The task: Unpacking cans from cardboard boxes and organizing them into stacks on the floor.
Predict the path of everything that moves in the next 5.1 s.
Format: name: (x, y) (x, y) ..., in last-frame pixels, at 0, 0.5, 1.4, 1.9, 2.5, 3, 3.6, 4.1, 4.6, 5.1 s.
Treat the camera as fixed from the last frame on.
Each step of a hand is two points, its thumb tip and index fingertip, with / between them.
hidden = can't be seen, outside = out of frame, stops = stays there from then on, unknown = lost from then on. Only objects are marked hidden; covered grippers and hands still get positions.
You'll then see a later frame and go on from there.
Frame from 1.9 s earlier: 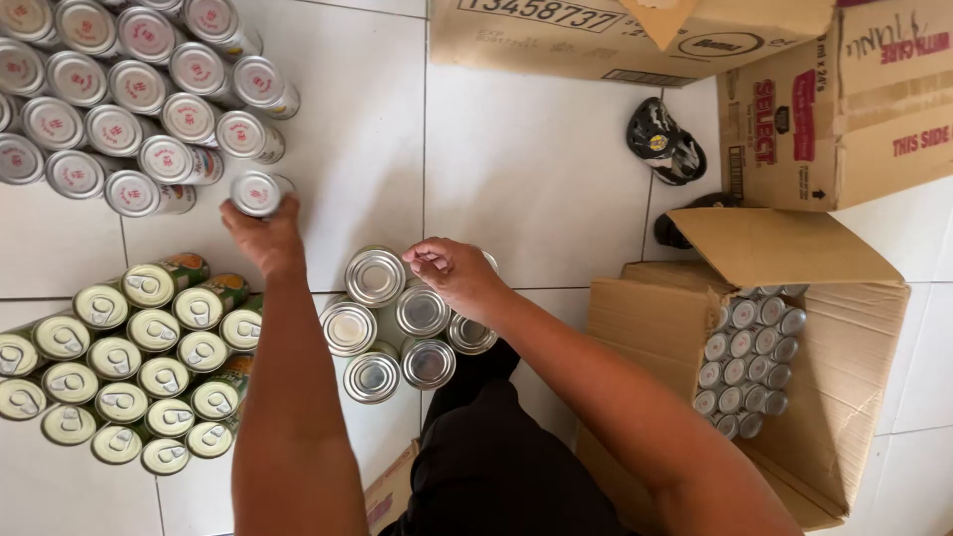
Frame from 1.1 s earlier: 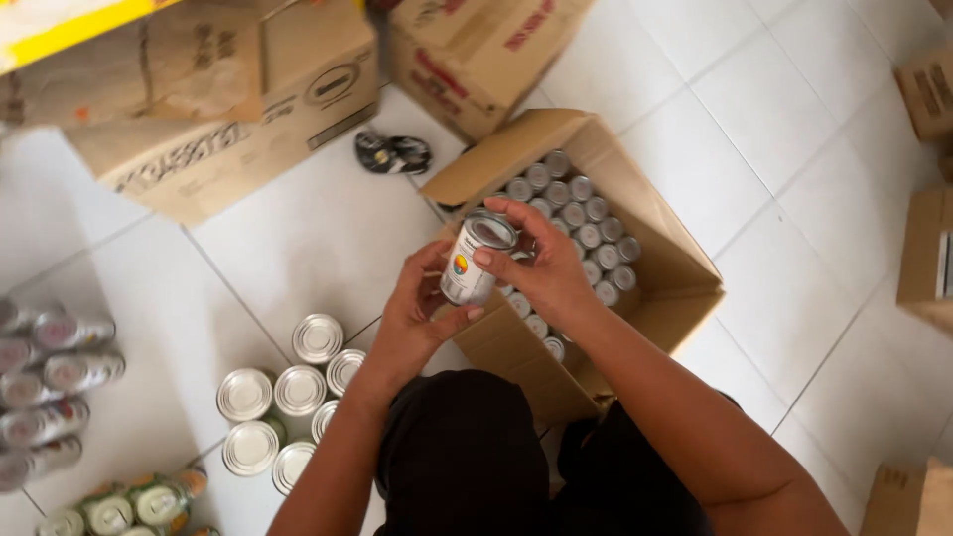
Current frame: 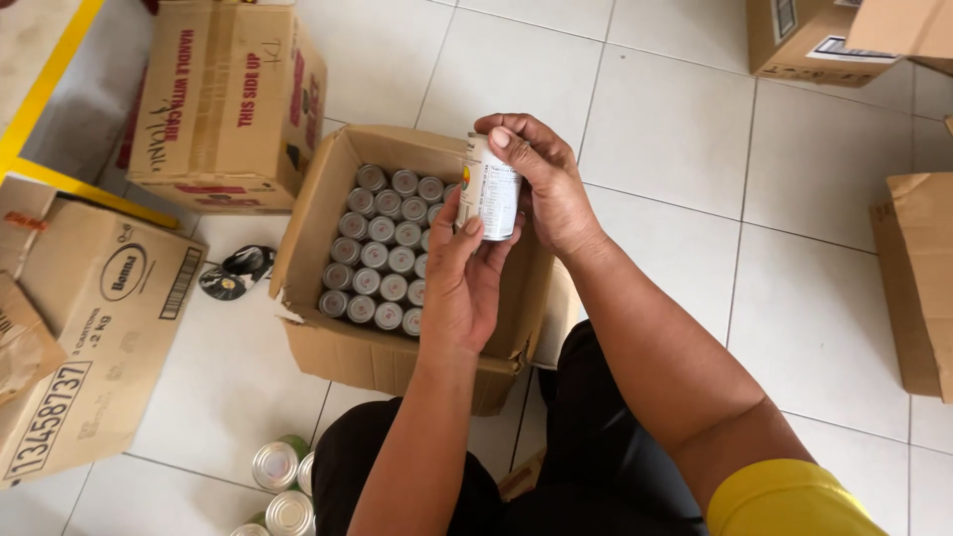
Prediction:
small white-labelled mackerel can: (490, 188) (504, 175) (520, 188) (529, 191) (517, 230) (518, 237) (524, 217) stops
left hand: (473, 221)/(466, 184) (475, 213)/(475, 173) (521, 229)/(500, 177) (528, 224)/(516, 194) (521, 277)/(524, 246) (520, 280)/(524, 255) (409, 272)/(406, 265) (212, 467)/(205, 471) outside outside
right hand: (497, 132)/(481, 130) (524, 129)/(509, 112) (511, 169)/(534, 152) (525, 205)/(534, 161) (545, 217)/(536, 204) (533, 224)/(528, 213) (415, 272)/(406, 239) (240, 478)/(238, 460) outside outside

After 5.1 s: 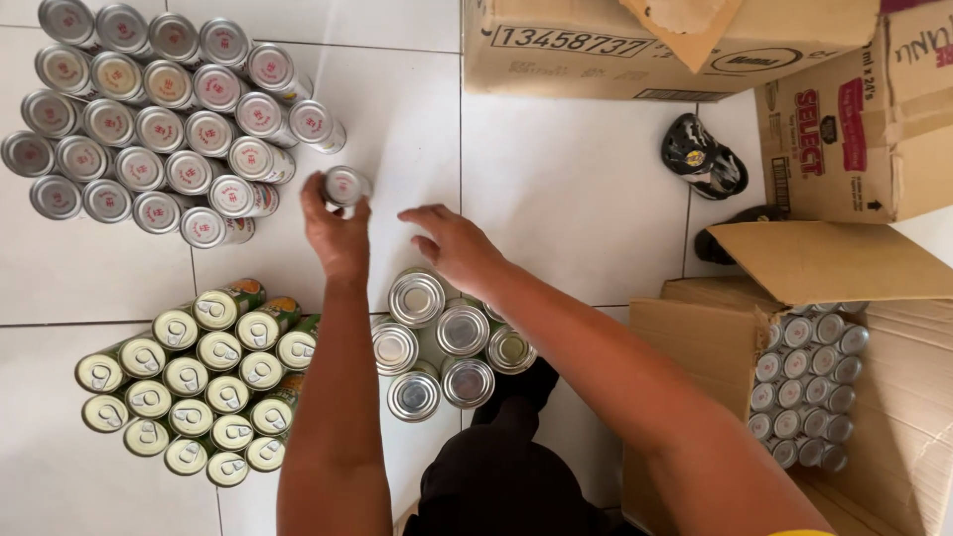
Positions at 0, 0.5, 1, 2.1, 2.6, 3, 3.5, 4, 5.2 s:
small white-labelled mackerel can: (345, 188) (438, 238) (694, 336) outside outside outside outside outside (731, 506)
left hand: (364, 202)/(312, 174) (439, 254)/(424, 213) (593, 334)/(607, 265) outside outside outside outside outside (686, 513)/(669, 483)
right hand: (415, 241)/(401, 217) (442, 262)/(424, 209) (634, 334)/(661, 267) outside outside outside outside outside (677, 488)/(684, 467)

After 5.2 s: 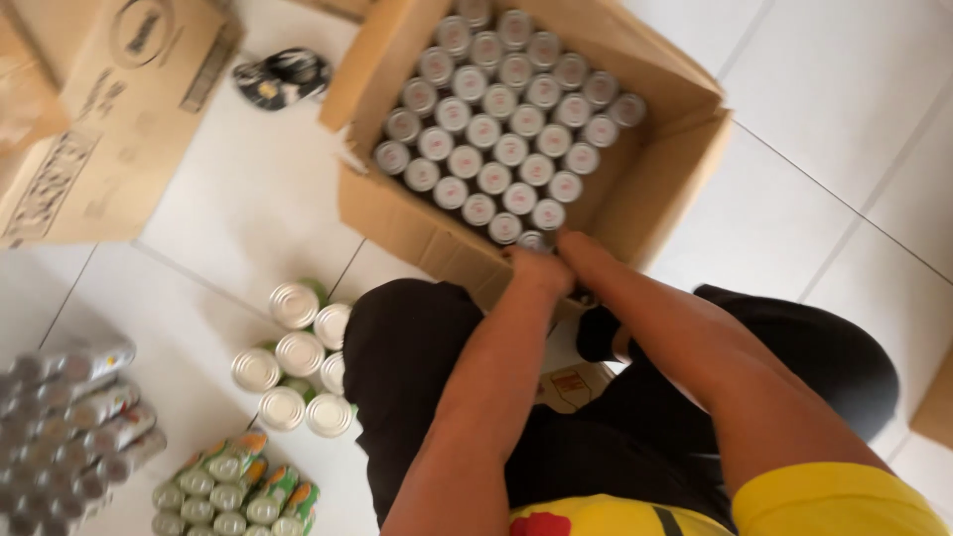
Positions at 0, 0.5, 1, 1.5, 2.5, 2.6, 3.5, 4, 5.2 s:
small white-labelled mackerel can: hidden (82, 413) (82, 413) (82, 413) (86, 425) (90, 425) hidden hidden (223, 289)
small white-labelled mackerel can: hidden hidden (36, 435) (36, 435) (58, 449) (64, 448) (163, 337) (187, 296) (236, 268)
small white-labelled mackerel can: hidden hidden (60, 455) (60, 455) (87, 459) (94, 457) (186, 346) (208, 323) (234, 307)
small white-labelled mackerel can: (98, 360) (98, 360) (98, 360) (98, 360) (98, 360) (98, 360) (98, 360) (136, 352) hidden
small white-labelled mackerel can: hidden hidden (32, 415) (32, 415) (32, 415) (32, 415) (32, 415) hidden (181, 316)
small white-labelled mackerel can: hidden hidden (4, 401) (4, 401) (4, 401) (4, 401) (4, 401) (62, 367) (179, 289)
left hand: (564, 269)/(550, 258) (534, 231)/(533, 224) (244, 291)/(246, 286) (174, 411)/(135, 431) (188, 391)/(151, 401) (196, 388)/(152, 400) (206, 328)/(211, 302) (127, 330)/(74, 344) (251, 286)/(223, 262)
right hand: (552, 257)/(550, 236) (519, 239)/(521, 217) (300, 294)/(292, 271) (262, 380)/(258, 374) (287, 336)/(287, 332) (290, 332)/(291, 327) (260, 338)/(202, 304) (265, 305)/(215, 275) (297, 286)/(256, 242)

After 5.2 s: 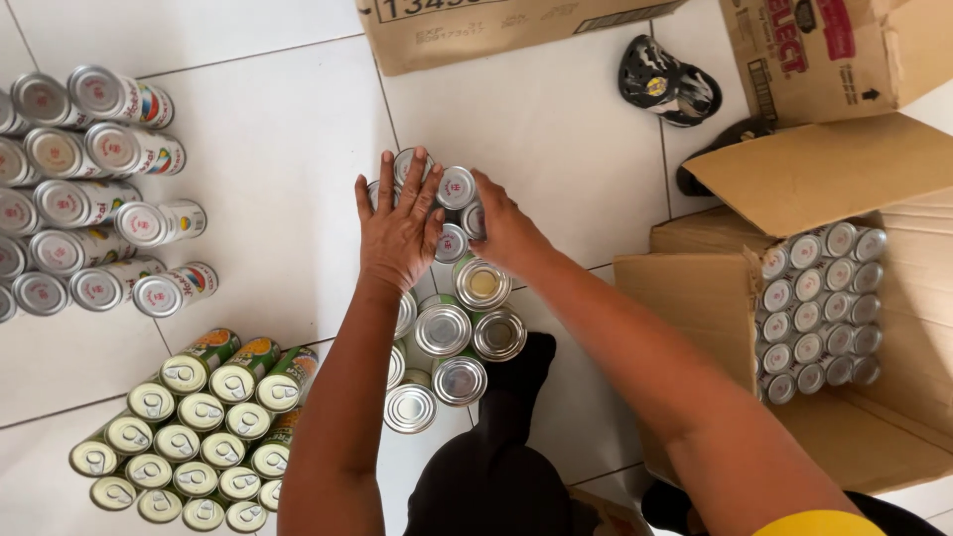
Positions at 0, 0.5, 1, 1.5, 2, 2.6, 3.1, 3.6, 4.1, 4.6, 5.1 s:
small white-labelled mackerel can: (475, 220) (511, 222) (705, 324) outside outside outside outside (942, 478) (728, 389) (724, 399) (720, 409)
small white-labelled mackerel can: (456, 188) (426, 157) stops
small white-labelled mackerel can: (383, 195) (351, 168) stops
small white-labelled mackerel can: (411, 167) (383, 136) stops
left hand: (438, 211)/(438, 165) (495, 255)/(492, 195) (650, 339)/(662, 277) outside outside outside outside (905, 469)/(918, 433) (693, 393)/(688, 382) (697, 396)/(686, 373) (875, 410)/(892, 393)
right hand: (469, 246)/(475, 172) (508, 250)/(504, 193) (700, 378)/(754, 296) outside outside outside outside outside/(949, 433) (734, 399)/(745, 394) (675, 373)/(682, 370) (725, 344)/(723, 331)

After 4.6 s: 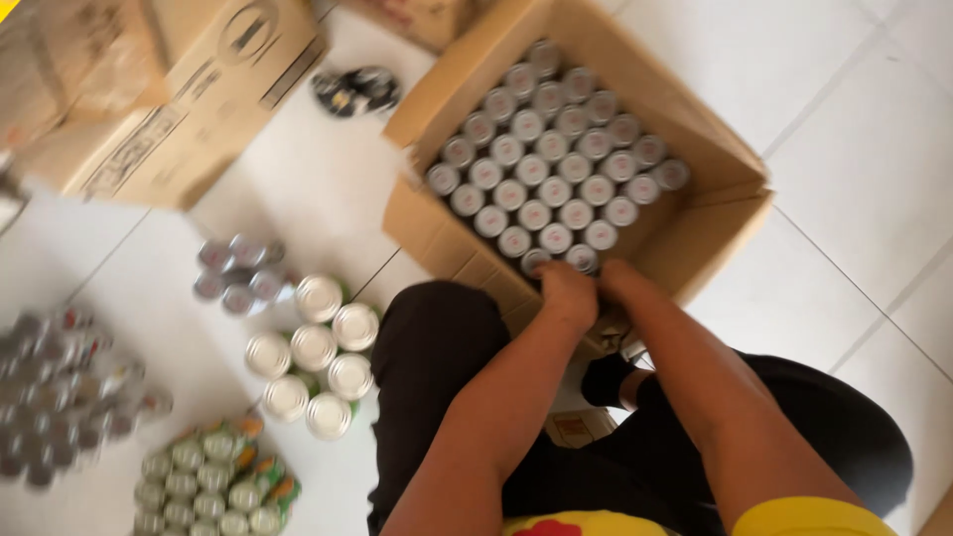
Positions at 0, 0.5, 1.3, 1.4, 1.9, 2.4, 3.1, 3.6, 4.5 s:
small white-labelled mackerel can: (593, 286) (579, 300) stops
small white-labelled mackerel can: (271, 284) (271, 284) (271, 284) (246, 299) (259, 299) (278, 274) (539, 230) (633, 238) (641, 247)
left hand: (580, 294)/(567, 280) (518, 235)/(521, 213) (266, 329)/(262, 314) (276, 329)/(268, 314) (268, 321)/(230, 301) (283, 318)/(249, 271) (548, 306)/(494, 232) (622, 301)/(593, 223) (637, 270)/(627, 244)
right hand: (605, 280)/(615, 273) (515, 243)/(518, 232) (252, 323)/(232, 300) (249, 318)/(219, 291) (259, 313)/(219, 289) (282, 295)/(237, 242) (586, 237)/(564, 175) (657, 215)/(683, 159) (630, 260)/(659, 221)

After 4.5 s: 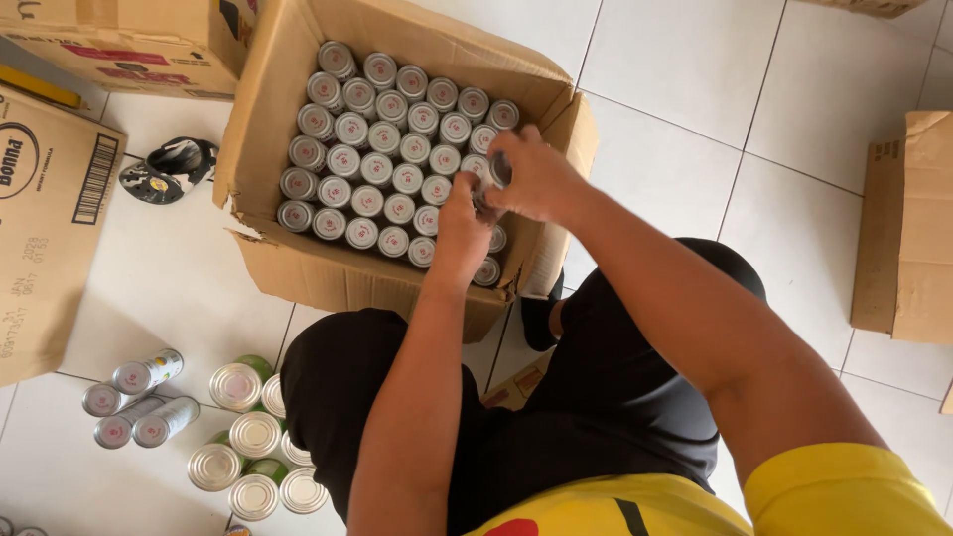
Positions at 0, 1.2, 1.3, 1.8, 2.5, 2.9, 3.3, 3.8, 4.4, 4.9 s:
small white-labelled mackerel can: (493, 182) hidden hidden (497, 232) stops
small white-labelled mackerel can: (164, 423) (164, 423) (164, 423) (164, 423) (150, 469) (129, 469) (267, 293) (449, 188) (512, 166) (516, 169)
left hand: (502, 204)/(482, 185) (352, 273)/(331, 246) (285, 326)/(270, 300) (152, 478)/(128, 485) (160, 468)/(111, 484) (164, 476)/(73, 475) (311, 364)/(219, 308) (458, 239)/(425, 210) (490, 229)/(464, 182) (519, 238)/(478, 185)
right hand: (485, 198)/(493, 152) (358, 254)/(344, 243) (318, 302)/(307, 294) (158, 468)/(158, 460) (157, 484)/(128, 461) outside/(61, 479) (215, 309)/(218, 253) (432, 121)/(451, 141) (545, 110)/(500, 95) (576, 143)/(509, 101)

